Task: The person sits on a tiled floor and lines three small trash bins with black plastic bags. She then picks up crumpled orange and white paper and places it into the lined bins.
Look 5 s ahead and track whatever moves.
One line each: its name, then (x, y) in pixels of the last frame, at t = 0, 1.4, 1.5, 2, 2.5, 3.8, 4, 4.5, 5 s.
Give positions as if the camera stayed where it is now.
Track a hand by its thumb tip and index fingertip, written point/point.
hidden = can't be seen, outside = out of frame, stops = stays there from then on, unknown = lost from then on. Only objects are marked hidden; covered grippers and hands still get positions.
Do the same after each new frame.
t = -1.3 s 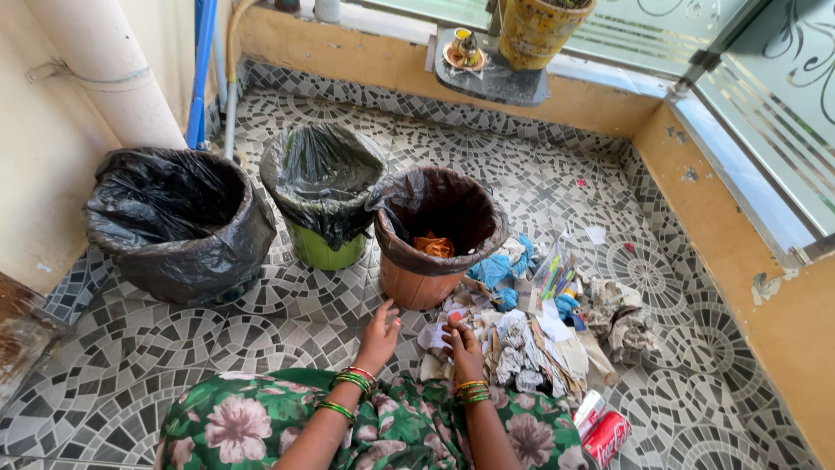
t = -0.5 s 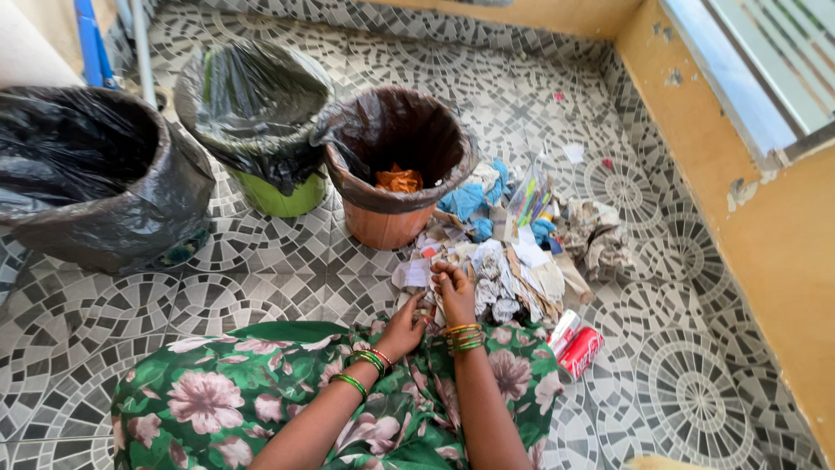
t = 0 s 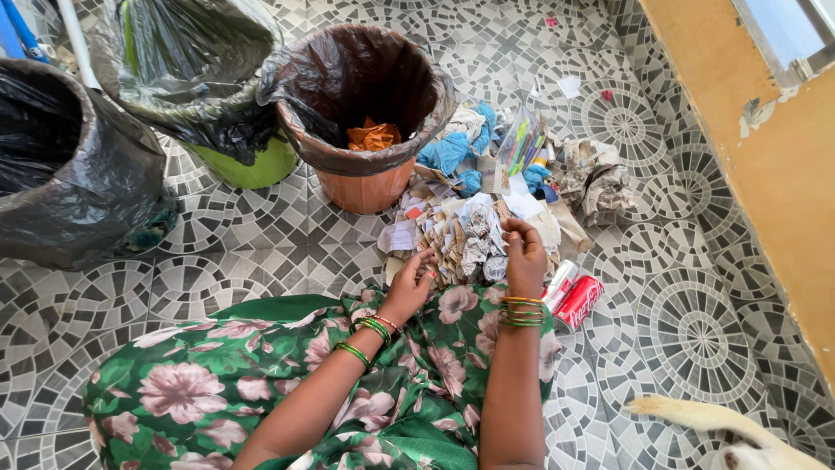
crumpled white printed paper: (481, 234) (483, 229) (484, 228) (501, 233) (476, 233) (368, 125) (366, 98) (376, 76) (351, 122)
left hand: (433, 273)/(433, 250) (470, 236)/(464, 210) (470, 233)/(464, 208) (493, 252)/(489, 230) (489, 271)/(462, 226) (341, 154)/(326, 121) (328, 134)/(313, 104) (339, 99)/(336, 84) (341, 103)/(335, 90)
right hand: (515, 234)/(510, 224) (513, 229)/(512, 212) (504, 236)/(514, 207) (512, 226)/(518, 228) (502, 232)/(502, 229) (390, 144)/(402, 104) (388, 104)/(400, 76) (397, 70)/(413, 66) (402, 80)/(405, 78)

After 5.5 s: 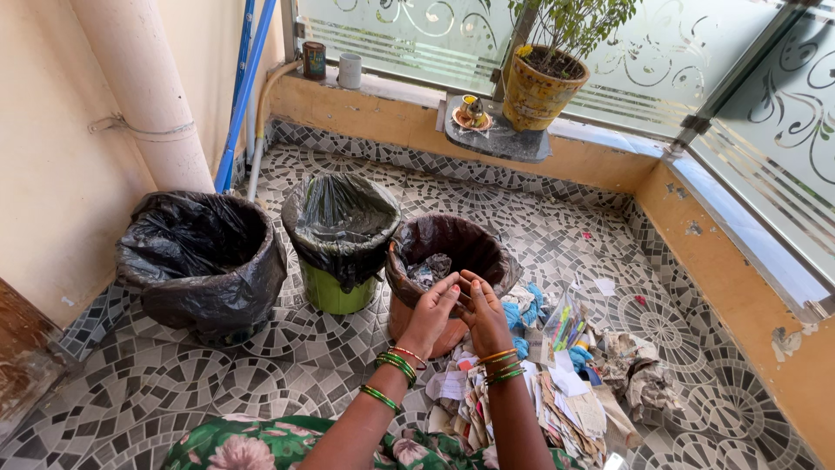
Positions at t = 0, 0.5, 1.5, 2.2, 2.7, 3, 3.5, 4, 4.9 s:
red Coca-Cola can: outside outside outside outside outside outside outside outside (624, 449)
left hand: (455, 289)/(459, 276) (470, 320)/(472, 302) (515, 388)/(513, 362) (507, 413)/(505, 390) (488, 417)/(494, 396) (484, 414)/(492, 395) (481, 408)/(491, 394) (481, 406)/(491, 397) (491, 416)/(495, 391)
right hand: (478, 281)/(464, 271) (487, 313)/(474, 301) (517, 363)/(505, 353) (565, 370)/(562, 362) (575, 370)/(572, 362) (562, 367)/(558, 359) (583, 396)/(579, 386) (622, 466)/outside (609, 445)/outside

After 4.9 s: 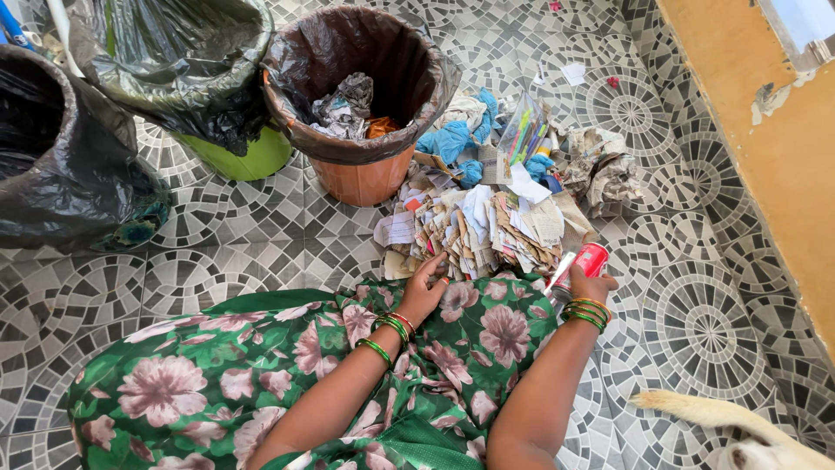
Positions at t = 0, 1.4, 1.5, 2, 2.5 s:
red Coca-Cola can: (587, 266) (510, 232) (501, 231) (455, 233) (384, 230)
left hand: (445, 278)/(447, 252) (493, 266)/(493, 247) (487, 267)/(484, 244) (446, 274)/(439, 247) (378, 274)/(370, 243)
right hand: (571, 272)/(612, 287) (524, 239)/(521, 232) (514, 241)/(510, 233) (467, 250)/(463, 239) (389, 272)/(394, 236)

